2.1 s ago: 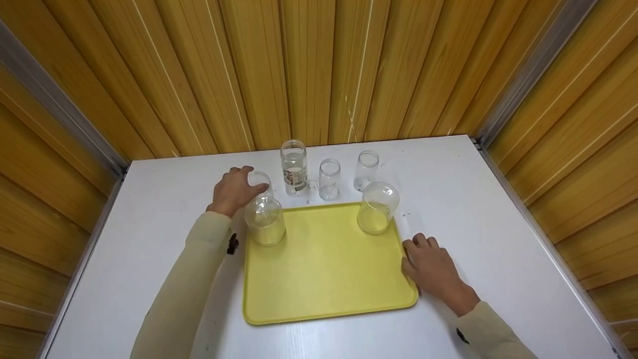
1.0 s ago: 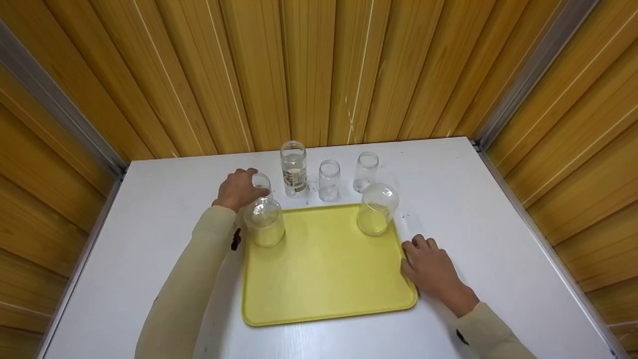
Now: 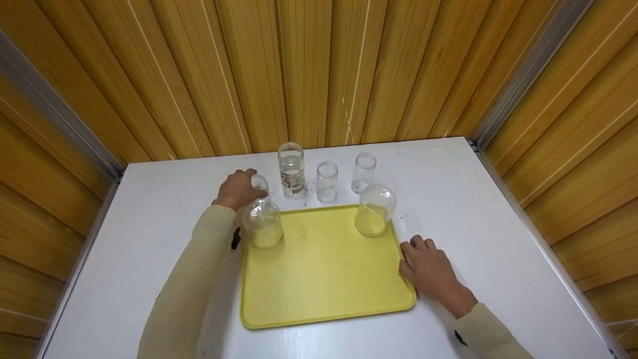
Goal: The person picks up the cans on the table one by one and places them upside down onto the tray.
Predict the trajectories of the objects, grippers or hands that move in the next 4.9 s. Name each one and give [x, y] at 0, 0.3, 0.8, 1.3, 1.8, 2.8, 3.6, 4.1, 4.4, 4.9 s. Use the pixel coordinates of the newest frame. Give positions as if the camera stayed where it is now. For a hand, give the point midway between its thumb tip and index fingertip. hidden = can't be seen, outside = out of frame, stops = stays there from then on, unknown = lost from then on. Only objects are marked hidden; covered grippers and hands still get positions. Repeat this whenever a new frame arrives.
left hand: [267, 186] [265, 186] [264, 185] [262, 184] [260, 183] [259, 180] [259, 178] [255, 175] [254, 173] [254, 169]

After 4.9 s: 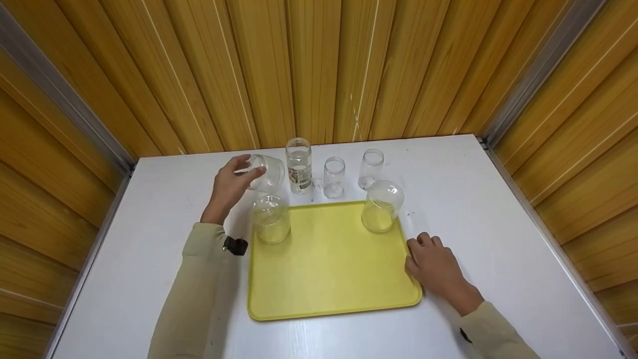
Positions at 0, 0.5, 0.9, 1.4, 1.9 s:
short wide clear jar: [266, 174] [271, 173] [277, 171] [284, 172] [292, 175]
left hand: [262, 164] [267, 162] [270, 163] [275, 164] [281, 168]

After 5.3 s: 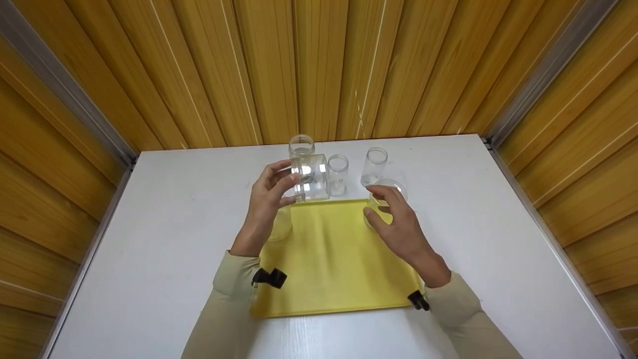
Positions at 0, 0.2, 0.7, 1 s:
right hand: [371, 202] [364, 197] [351, 182] [345, 178]

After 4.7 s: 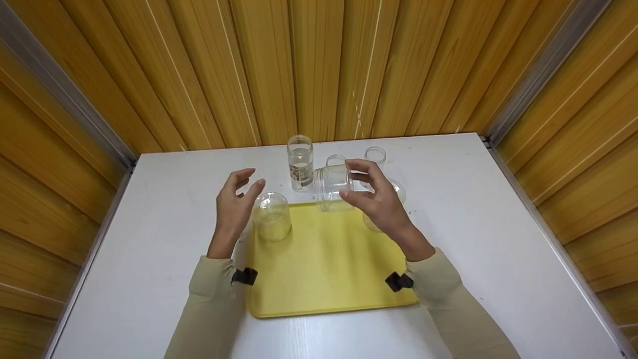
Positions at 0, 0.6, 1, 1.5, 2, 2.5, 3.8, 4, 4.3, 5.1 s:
short wide clear jar: [333, 188] [341, 191] [346, 195] [351, 200] [355, 208] [360, 218] [372, 240] [374, 241] [376, 243] [381, 248]
left hand: [263, 177] [254, 183] [252, 187] [253, 194] [252, 198] [255, 200] [255, 205] stops
right hand: [350, 180] [356, 184] [358, 188] [360, 194] [362, 204] [365, 214] [371, 236] [373, 237] [374, 239] [378, 243]

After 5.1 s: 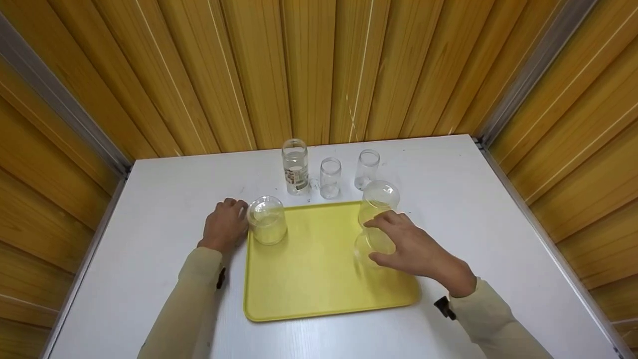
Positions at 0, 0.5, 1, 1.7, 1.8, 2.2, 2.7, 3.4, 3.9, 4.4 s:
short wide clear jar: [376, 249] [379, 255] [383, 261] stops
right hand: [373, 244] [376, 249] [378, 257] [380, 259] [380, 258] [380, 260] stops

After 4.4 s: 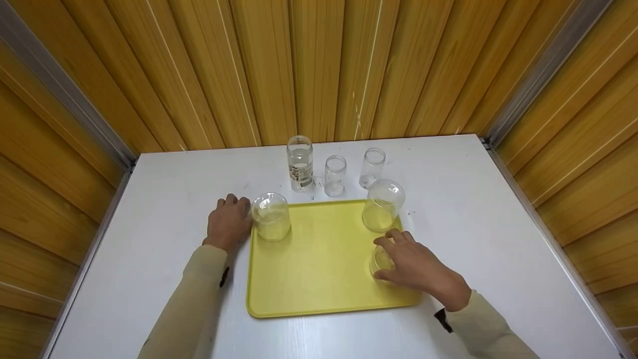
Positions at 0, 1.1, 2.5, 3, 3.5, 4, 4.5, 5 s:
right hand: [382, 264] [377, 245] [384, 185] [391, 165] [391, 152] [386, 148] [384, 148] [379, 152]

